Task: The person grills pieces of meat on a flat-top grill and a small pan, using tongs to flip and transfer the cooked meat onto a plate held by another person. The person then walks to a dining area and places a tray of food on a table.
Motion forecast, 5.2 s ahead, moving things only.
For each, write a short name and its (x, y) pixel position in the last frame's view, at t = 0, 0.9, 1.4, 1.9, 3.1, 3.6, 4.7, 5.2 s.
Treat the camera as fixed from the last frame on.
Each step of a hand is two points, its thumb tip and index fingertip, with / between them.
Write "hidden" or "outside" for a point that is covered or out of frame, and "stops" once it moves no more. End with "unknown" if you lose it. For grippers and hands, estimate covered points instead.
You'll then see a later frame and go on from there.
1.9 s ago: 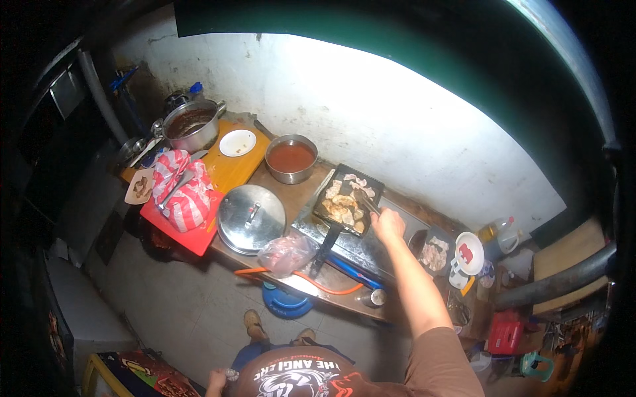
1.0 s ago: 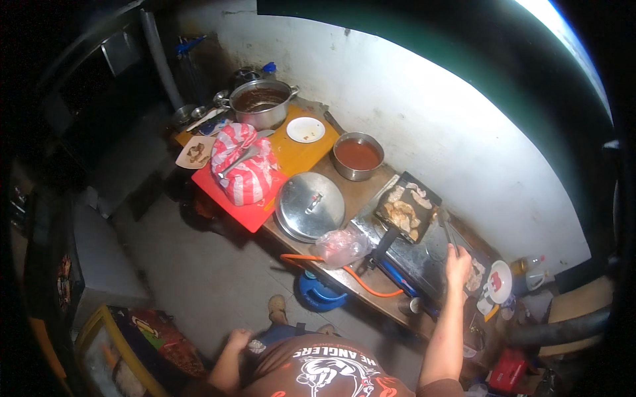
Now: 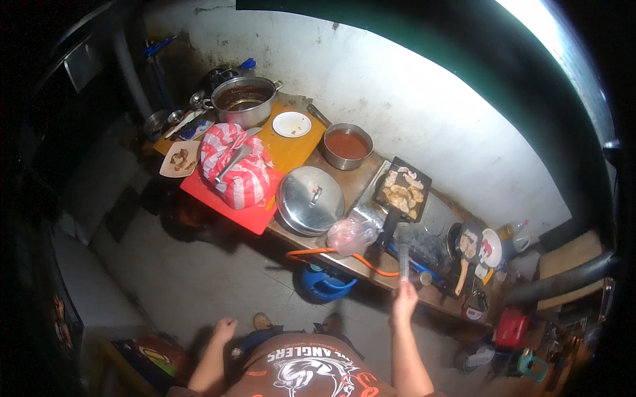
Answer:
metal tongs: (403, 256) (200, 279) (199, 287) (195, 287) (186, 309) (182, 311) (180, 309) (222, 268)
black square grill pan: (402, 192) (402, 192) (405, 188) (405, 189) (364, 151) (362, 148) (365, 150) (402, 189)
left hand: (236, 322)/(233, 323) (208, 284)/(212, 293) (208, 292)/(214, 300) (203, 292)/(208, 300) (197, 314)/(203, 321) (194, 318)/(200, 324) (191, 316)/(197, 322) (232, 285)/(234, 288)
right hand: (404, 278)/(398, 284) (384, 238)/(380, 244) (400, 224)/(394, 231) (393, 226)/(394, 228) (366, 168)/(367, 176) (364, 161)/(361, 166) (367, 166)/(365, 171) (403, 236)/(400, 245)

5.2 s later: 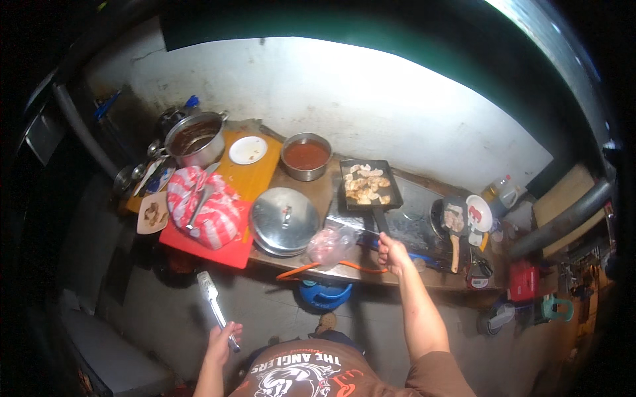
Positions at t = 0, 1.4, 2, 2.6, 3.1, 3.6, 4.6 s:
metal tongs: (217, 310) (362, 250) (376, 205) (374, 211) (373, 200) (378, 196) (396, 188)
left hand: (230, 323)/(234, 325) (313, 271)/(319, 277) (226, 358)/(226, 363) (230, 330)/(230, 334) (235, 340)/(235, 346) stops
right hand: (381, 233)/(381, 242) (366, 264)/(371, 262) (376, 217)/(384, 221) (377, 225)/(386, 228) (377, 208)/(385, 211) (387, 206)/(382, 216) (400, 201)/(407, 207)

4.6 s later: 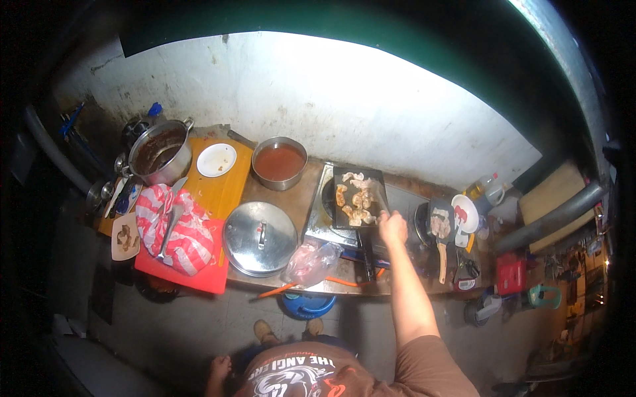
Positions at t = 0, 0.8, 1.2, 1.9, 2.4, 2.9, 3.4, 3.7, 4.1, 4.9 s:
metal tongs: (380, 198) (388, 194) (365, 217) (378, 203) (379, 190) (381, 186) (371, 187) (353, 187) (352, 190) (384, 226)
left hand: (228, 356)/(229, 359) (232, 359)/(234, 364) (231, 360)/(231, 365) (230, 359)/(230, 362) (229, 365)/(231, 370) (232, 358)/(234, 362) (232, 366)/(233, 370) (231, 361)/(232, 365) (229, 363)/(230, 368) (216, 328)/(215, 331)
right hand: (384, 212)/(391, 218) (395, 204)/(402, 208) (374, 228)/(382, 228) (380, 213)/(388, 218) (384, 198)/(391, 203) (382, 195)/(391, 201) (374, 197)/(383, 199) (356, 197)/(363, 200) (358, 200)/(366, 200) (392, 235)/(400, 237)

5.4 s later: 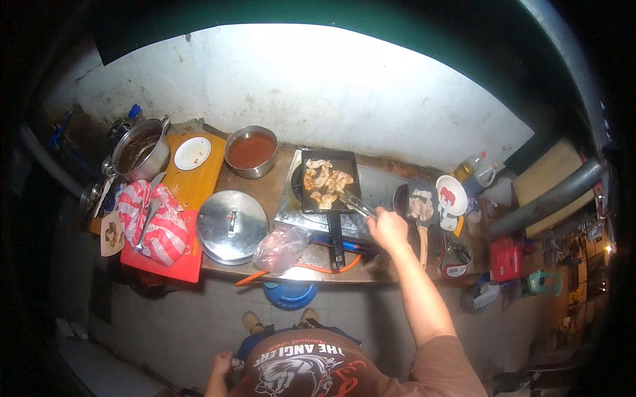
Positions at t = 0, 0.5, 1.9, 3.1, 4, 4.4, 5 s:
metal tongs: (359, 206) (370, 205) (339, 209) (358, 208) (437, 225) (433, 219) (445, 209)
left hand: (230, 351)/(231, 356) (234, 341)/(235, 344) (236, 345)/(235, 348) (238, 345)/(238, 348) (235, 341)/(235, 346) (235, 333)/(235, 337) (226, 336)/(225, 340)
right hand: (371, 218)/(379, 217) (385, 215)/(389, 221) (351, 217)/(361, 217) (373, 220)/(382, 217) (443, 238)/(448, 238) (440, 224)/(445, 223) (459, 216)/(455, 225)

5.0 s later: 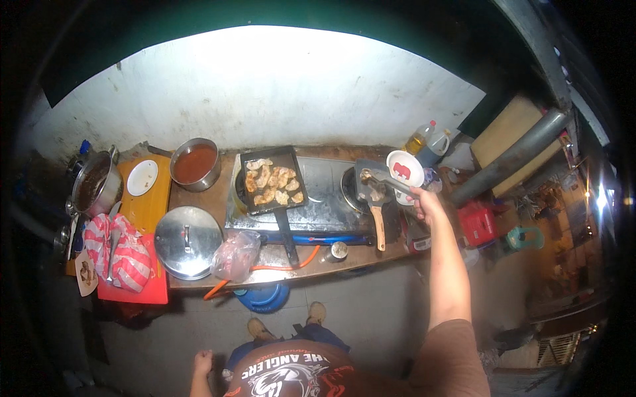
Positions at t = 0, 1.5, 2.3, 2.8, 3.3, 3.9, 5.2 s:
metal tongs: (396, 185) (400, 197) (409, 181) (405, 195) (400, 192) stops
left hand: (210, 351)/(211, 355) (265, 350)/(264, 355) stops
right hand: (412, 189)/(409, 199) (408, 202)/(412, 205) (419, 194)/(423, 190) (415, 203)/(417, 207) (409, 201)/(412, 202) (413, 201)/(415, 193) (406, 199)/(412, 195)

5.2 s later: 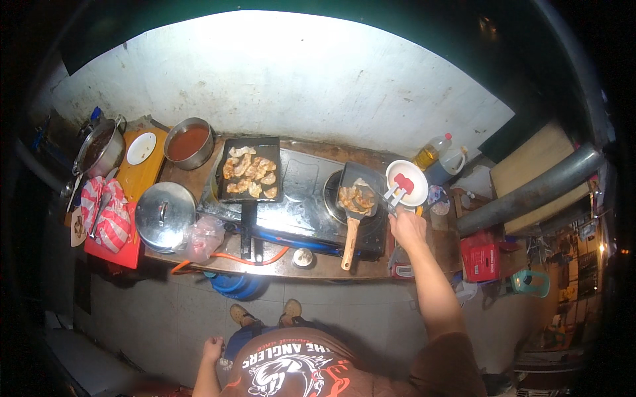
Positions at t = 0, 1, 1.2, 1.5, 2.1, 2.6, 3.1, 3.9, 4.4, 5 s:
metal tongs: (383, 203) (386, 199) (382, 196) (396, 194) (372, 196) (384, 196) (377, 195) (377, 193) (368, 195) (374, 193)
right hand: (392, 217)/(400, 213) (394, 210)/(401, 207) (393, 209)/(401, 206) (403, 205)/(407, 208) (380, 208)/(388, 213) (383, 206)/(392, 213) (376, 204)/(384, 210) (389, 204)/(398, 204) (378, 210)/(383, 203) (377, 207)/(387, 210)

